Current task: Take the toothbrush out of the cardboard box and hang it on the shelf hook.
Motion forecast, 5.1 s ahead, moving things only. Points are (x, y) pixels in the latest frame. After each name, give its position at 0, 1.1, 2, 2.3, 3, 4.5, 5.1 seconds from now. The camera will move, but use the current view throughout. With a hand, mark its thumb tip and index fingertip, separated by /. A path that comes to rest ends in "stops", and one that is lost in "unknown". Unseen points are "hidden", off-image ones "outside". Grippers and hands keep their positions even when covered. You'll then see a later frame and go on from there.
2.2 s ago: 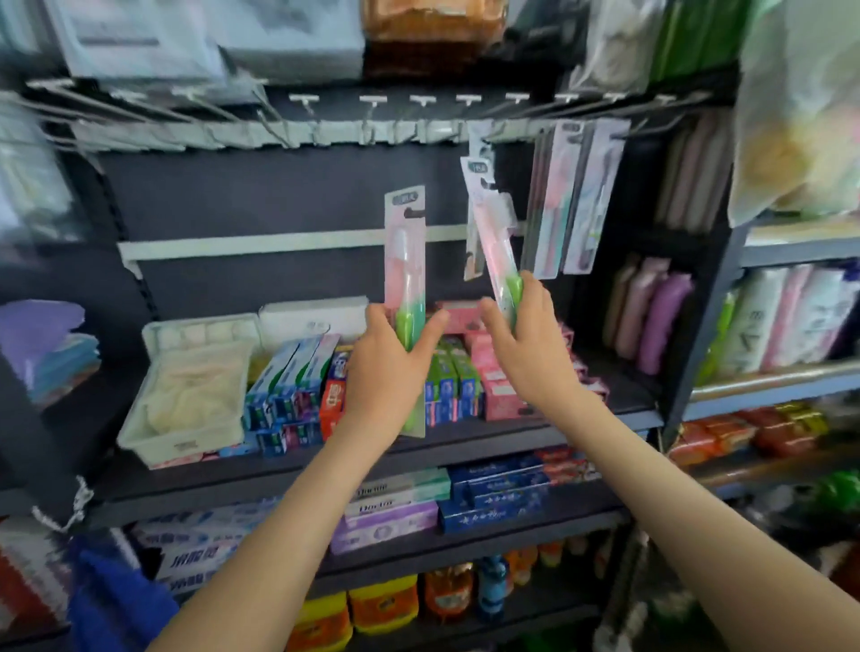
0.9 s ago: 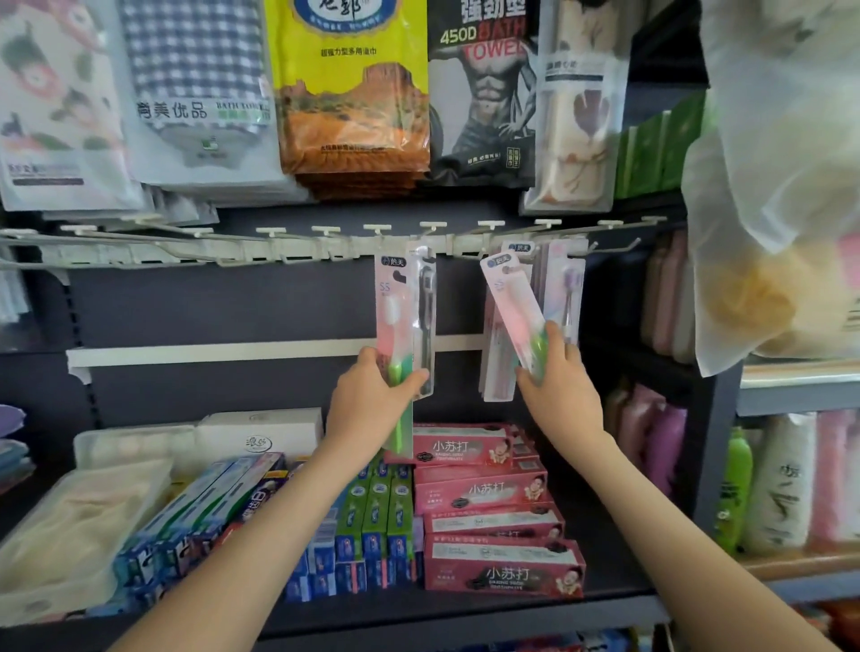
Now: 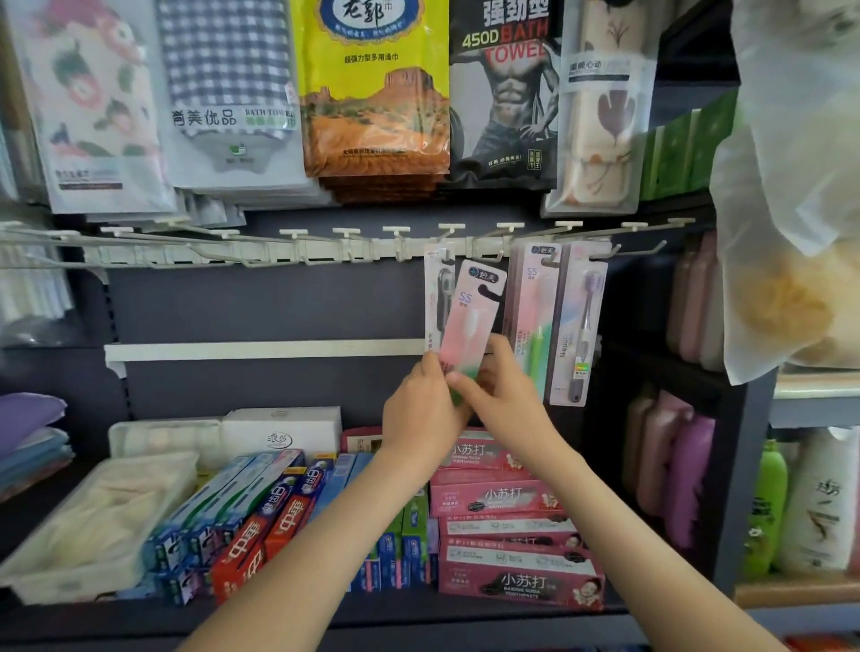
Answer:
pink pack with green toothbrush: (468, 336) (489, 321) (476, 327) stops
left hand: (465, 381)/(440, 361) (457, 362)/(444, 287) (369, 581)/(348, 507) outside outside outside outside
right hand: (452, 373)/(458, 345) (478, 326)/(507, 276) (374, 568)/(399, 500) outside outside outside outside

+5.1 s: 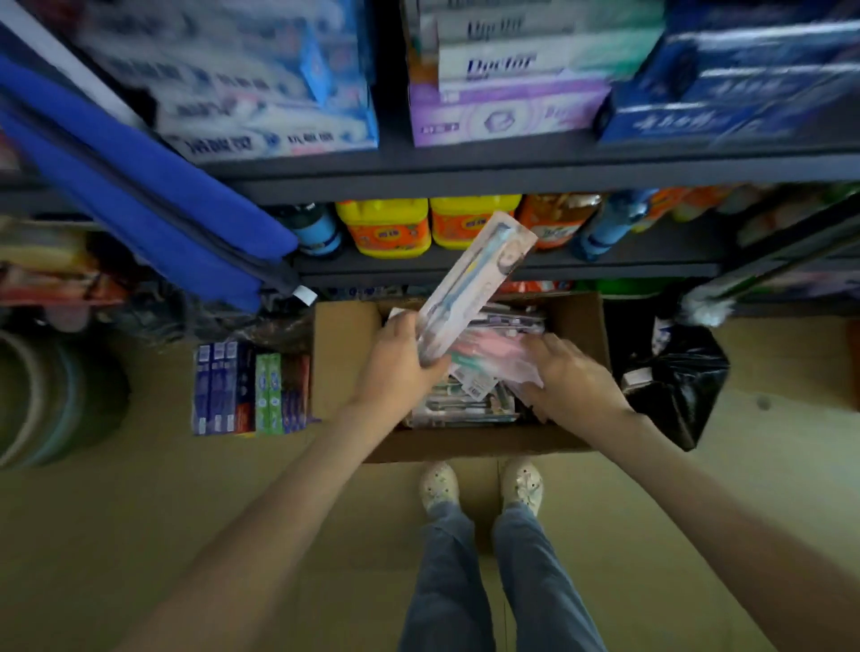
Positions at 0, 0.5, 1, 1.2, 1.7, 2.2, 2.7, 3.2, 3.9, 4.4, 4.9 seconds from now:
white pack with gray toothbrush: (470, 285) (620, 187) outside outside hidden hidden hidden hidden hidden hidden hidden
pink and teal toothbrush pack: (494, 354) (627, 305) outside hidden hidden hidden hidden hidden hidden hidden hidden
left hand: (448, 352)/(420, 315) (519, 310)/(511, 178) (855, 89)/outside unknown
right hand: (520, 381)/(520, 333) (653, 331)/(643, 214) outside unknown

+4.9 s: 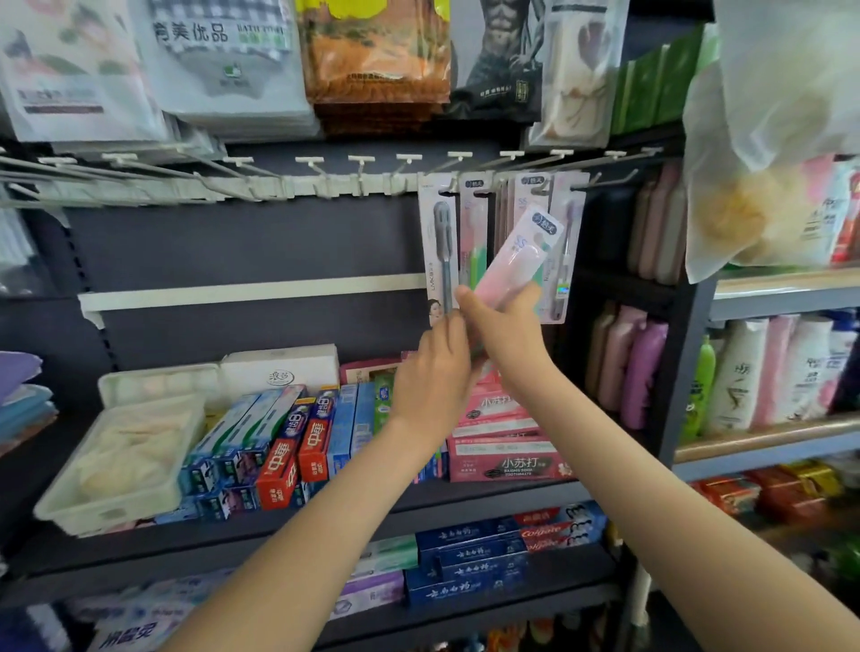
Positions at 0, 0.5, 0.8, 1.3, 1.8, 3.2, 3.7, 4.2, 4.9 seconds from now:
pink and teal toothbrush pack: (508, 280) (501, 263) (491, 251) (471, 236) hidden hidden hidden hidden hidden
left hand: (486, 363)/(452, 323) (452, 280)/(419, 231) (462, 269)/(431, 216) (452, 281)/(421, 234) (358, 643)/(344, 589) outside outside outside outside
right hand: (457, 288)/(498, 287) (480, 268)/(506, 228) (473, 241)/(510, 212) (460, 277)/(489, 237) (367, 619)/(361, 571) outside outside outside outside

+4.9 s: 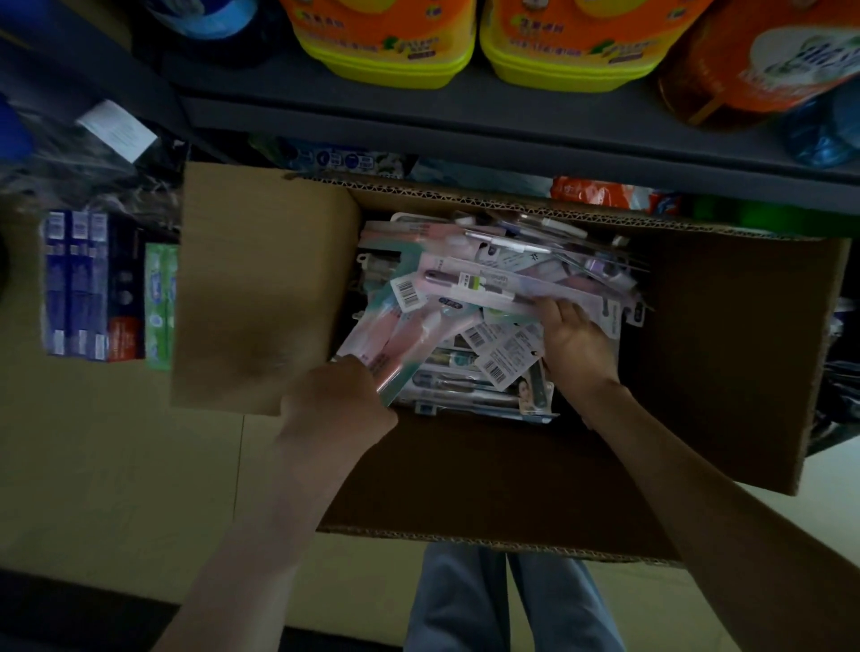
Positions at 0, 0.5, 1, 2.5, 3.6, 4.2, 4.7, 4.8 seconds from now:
pink and teal toothbrush pack: (410, 347) (423, 332) (405, 327) (425, 306) stops
pale pack with purple toothbrush: (524, 290) (528, 297) (572, 329) (656, 429) hidden hidden hidden hidden
left hand: (378, 410)/(349, 370) (405, 379)/(376, 336) (393, 381)/(359, 348) (612, 459)/(566, 418) unknown
right hand: (563, 358)/(549, 313) (533, 304)/(545, 270) (576, 313)/(571, 304) (559, 406)/(533, 376) unknown

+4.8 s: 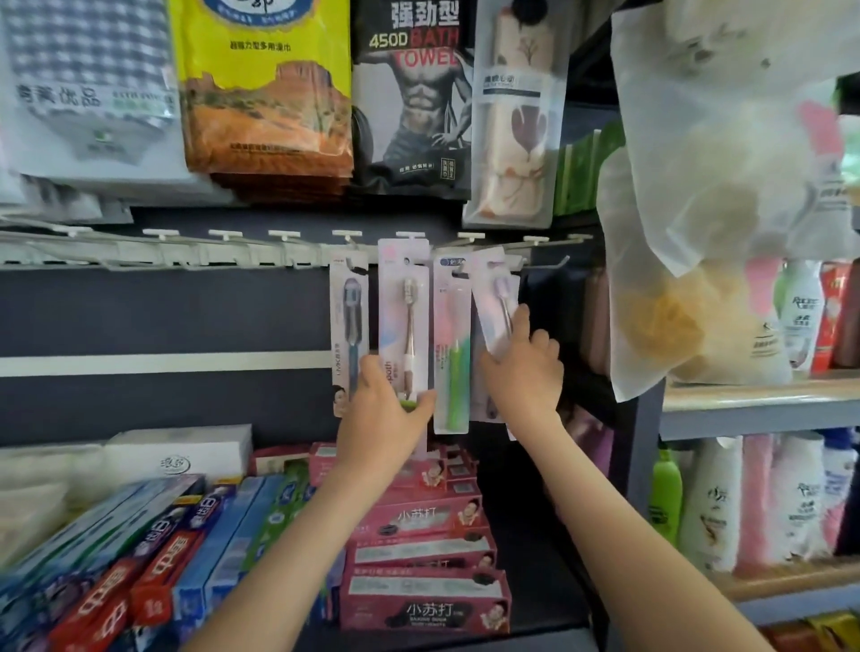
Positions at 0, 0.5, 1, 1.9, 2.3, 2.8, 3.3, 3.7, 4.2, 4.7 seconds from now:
pale pack with purple toothbrush: (500, 339) (507, 344) (500, 265) hidden hidden hidden hidden hidden hidden hidden
pale pack with white and brown toothbrush: (406, 343) (424, 348) (484, 336) (519, 345) (501, 340) (475, 372) hidden hidden hidden hidden
left hand: (430, 383)/(386, 368) (443, 387)/(400, 367) (476, 419)/(437, 375) (459, 371)/(458, 295) (454, 376)/(460, 308) (343, 637)/(329, 549) outside outside outside outside
right hand: (486, 340)/(530, 301) (481, 350)/(533, 315) (449, 360)/(495, 334) (497, 328)/(545, 290) (478, 343)/(534, 304) (350, 619)/(373, 551) outside outside outside outside

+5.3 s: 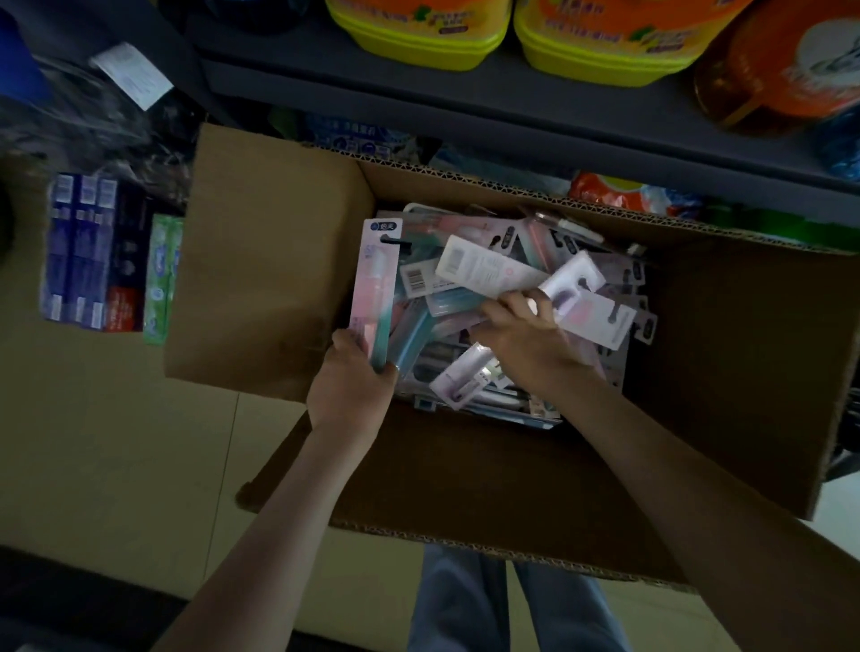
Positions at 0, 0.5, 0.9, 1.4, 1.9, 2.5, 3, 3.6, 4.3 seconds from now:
pink and teal toothbrush pack: (374, 302) (414, 306) (395, 306) (395, 306) (395, 306) (395, 306) (395, 306) (395, 306) hidden
pale pack with purple toothbrush: (517, 329) (511, 331) (601, 343) (640, 344) (610, 355) (624, 357) outside hidden hidden
pink pack with blue toothbrush: (531, 289) (533, 287) (534, 281) (562, 286) (512, 319) (513, 353) (794, 333) hidden hidden
left hand: (390, 359)/(355, 342) (414, 360)/(378, 319) (490, 316)/(515, 257) (530, 305)/(534, 255) (478, 333)/(462, 300) (507, 376)/(500, 324) outside/(723, 377) unknown
right hand: (520, 353)/(487, 338) (480, 316)/(538, 312) (561, 346)/(632, 328) (598, 348)/(657, 333) (571, 347)/(636, 339) (594, 368)/(637, 339) outside unknown

